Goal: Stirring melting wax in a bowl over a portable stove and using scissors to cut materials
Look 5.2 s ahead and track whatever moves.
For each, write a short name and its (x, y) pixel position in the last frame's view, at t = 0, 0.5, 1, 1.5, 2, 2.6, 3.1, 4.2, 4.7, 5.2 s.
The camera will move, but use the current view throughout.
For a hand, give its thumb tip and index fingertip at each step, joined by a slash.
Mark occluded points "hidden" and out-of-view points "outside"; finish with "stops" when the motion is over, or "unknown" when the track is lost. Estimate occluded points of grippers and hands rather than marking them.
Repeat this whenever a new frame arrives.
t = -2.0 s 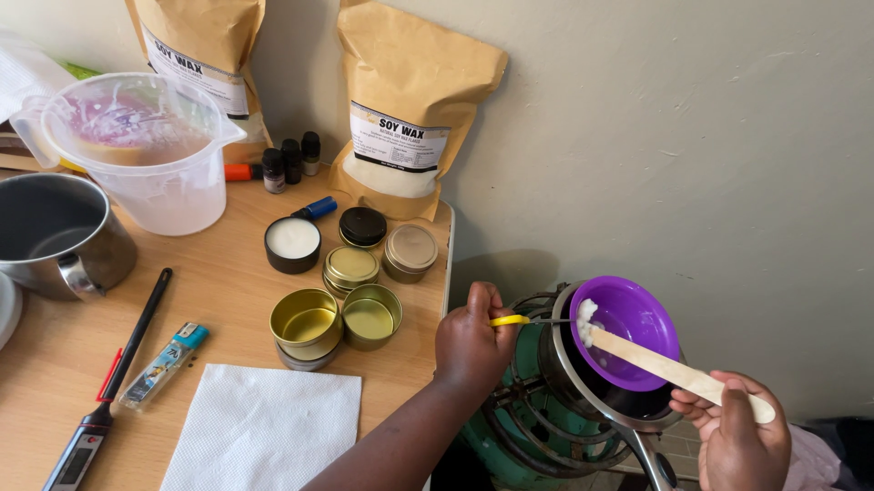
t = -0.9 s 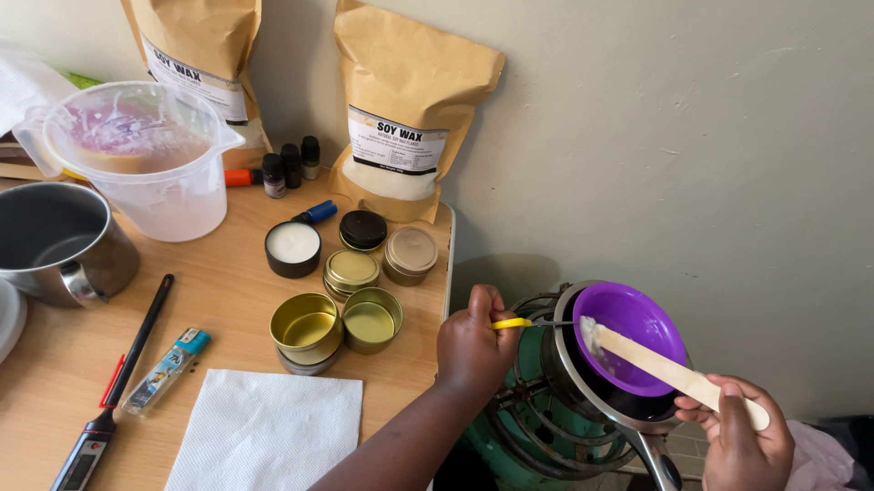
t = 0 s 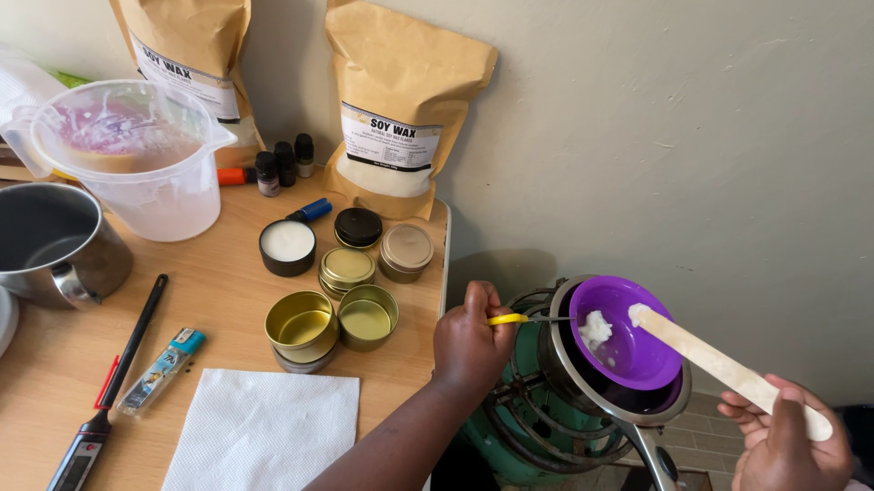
wooden stirring stick: (732, 372) (707, 391) (710, 365) (702, 383) (673, 375) (700, 379) (716, 379) (709, 374) (671, 360) (698, 361)
right hand: (784, 393)/(768, 384) (761, 394)/(743, 390) (757, 377)/(742, 373) (753, 399)/(738, 391) (720, 385)/(699, 373) (743, 384)/(723, 379) (760, 386)/(743, 379) (754, 378)/(739, 371) (715, 360)/(694, 352) (737, 359)/(717, 358)

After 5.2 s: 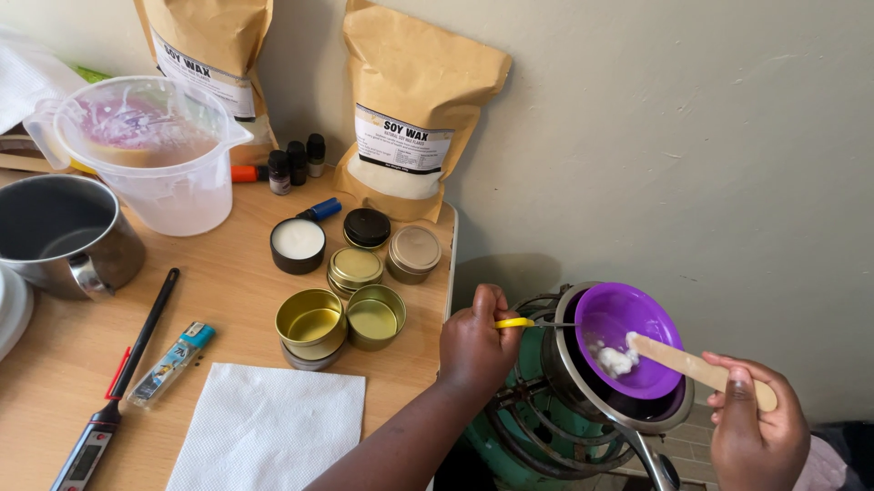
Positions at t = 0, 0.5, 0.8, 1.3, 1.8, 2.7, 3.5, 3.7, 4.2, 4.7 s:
wooden stirring stick: (702, 370) (697, 387) (691, 390) (702, 390) (714, 410) (746, 413) (692, 365) (690, 359) stops
purple plastic bowl: (628, 340) (631, 352) (630, 367) (633, 360) (633, 353) (633, 350) stops
left hand: (502, 316)/(499, 308) (502, 317)/(500, 309) (502, 316)/(499, 310) (502, 317)/(500, 309) (502, 316)/(500, 309) (502, 316)/(500, 310) (501, 316)/(499, 310) (503, 315)/(500, 310) (503, 318)/(502, 310) (525, 310)/(497, 303)
right hand: (741, 368)/(721, 367) (758, 388)/(735, 388) (755, 388)/(735, 391) (777, 394)/(756, 394) (779, 408)/(758, 409) (818, 413)/(795, 414) (738, 365)/(718, 359) (734, 359)/(717, 356) (730, 358)/(715, 357) (726, 358)/(709, 357)

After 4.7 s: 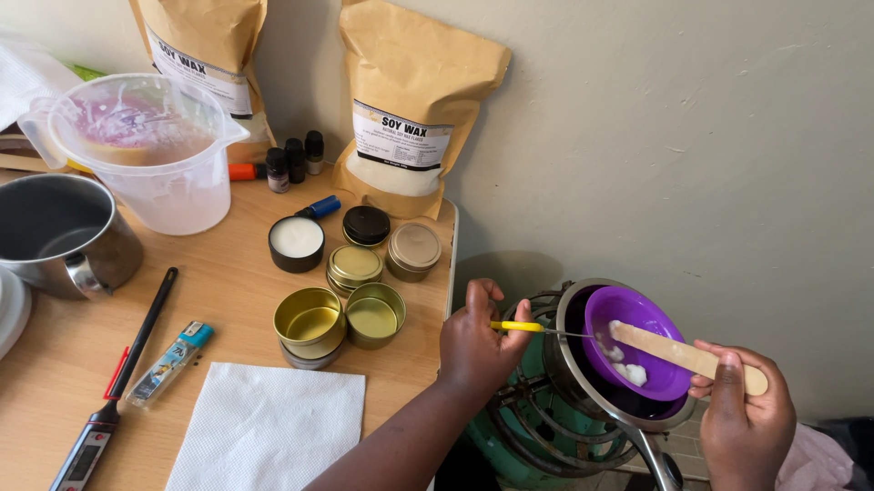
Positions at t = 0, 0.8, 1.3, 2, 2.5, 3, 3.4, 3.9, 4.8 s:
wooden stirring stick: (688, 356) (682, 356) (693, 360) (713, 386) (689, 360) (723, 391) (720, 373) (768, 418) (657, 424)
yellow-handled scissors: (537, 329) (537, 323) (520, 313) (518, 311) (520, 313) (520, 313) (519, 312) (521, 311) (512, 300)
left hand: (525, 307)/(497, 300) (527, 303)/(497, 303) (487, 305)/(482, 294) (490, 309)/(483, 296) (492, 310)/(487, 301) (494, 309)/(488, 302) (494, 309)/(487, 302) (495, 311)/(489, 297) (487, 293)/(479, 285)
right hand: (730, 355)/(713, 354) (722, 356)/(706, 353) (736, 362)/(721, 359) (769, 375)/(752, 373) (749, 356)/(735, 368) (798, 379)/(766, 398) (779, 380)/(759, 383) (860, 470)/(842, 455) (677, 471)/(668, 445)

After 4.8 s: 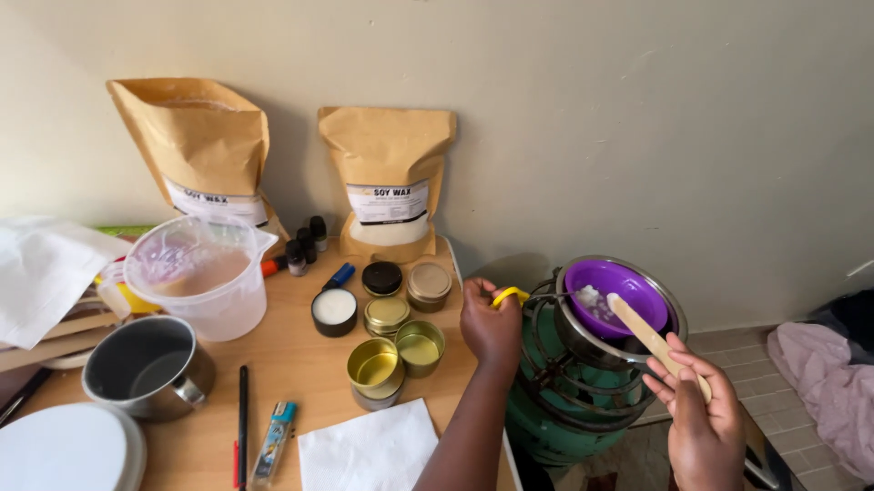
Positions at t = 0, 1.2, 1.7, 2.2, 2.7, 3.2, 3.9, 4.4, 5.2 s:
wooden stirring stick: (660, 348) (657, 365) (667, 375) (673, 338) (679, 305) (687, 318) (677, 311) (669, 310) (704, 326)
right hand: (685, 376)/(673, 360) (664, 393)/(666, 385) (712, 415)/(697, 389) unknown

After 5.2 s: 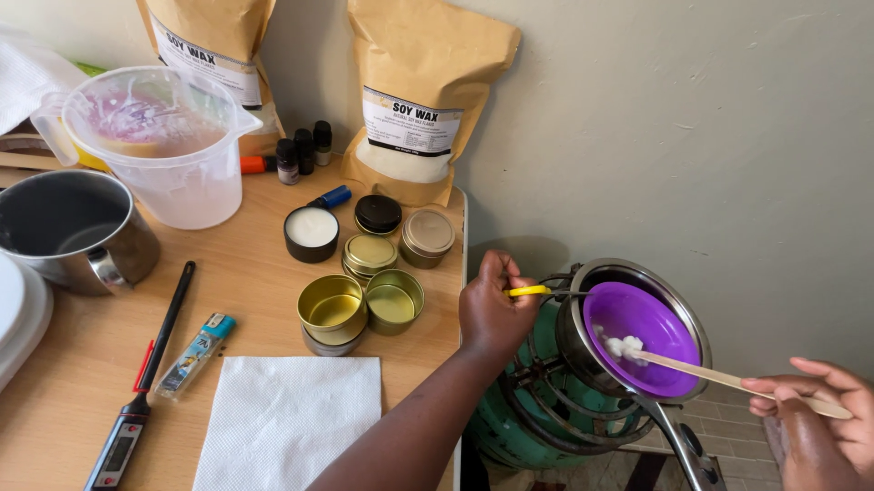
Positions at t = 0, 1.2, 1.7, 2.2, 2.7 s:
wooden stirring stick: (740, 383) (706, 331) (738, 370) (693, 330) (723, 355)
purple plastic bowl: (642, 340) (639, 309) stops
right hand: (786, 384)/(795, 367) (742, 340)/(744, 330) (784, 363)/(785, 353) (747, 333)/(733, 328) (764, 354)/(765, 348)

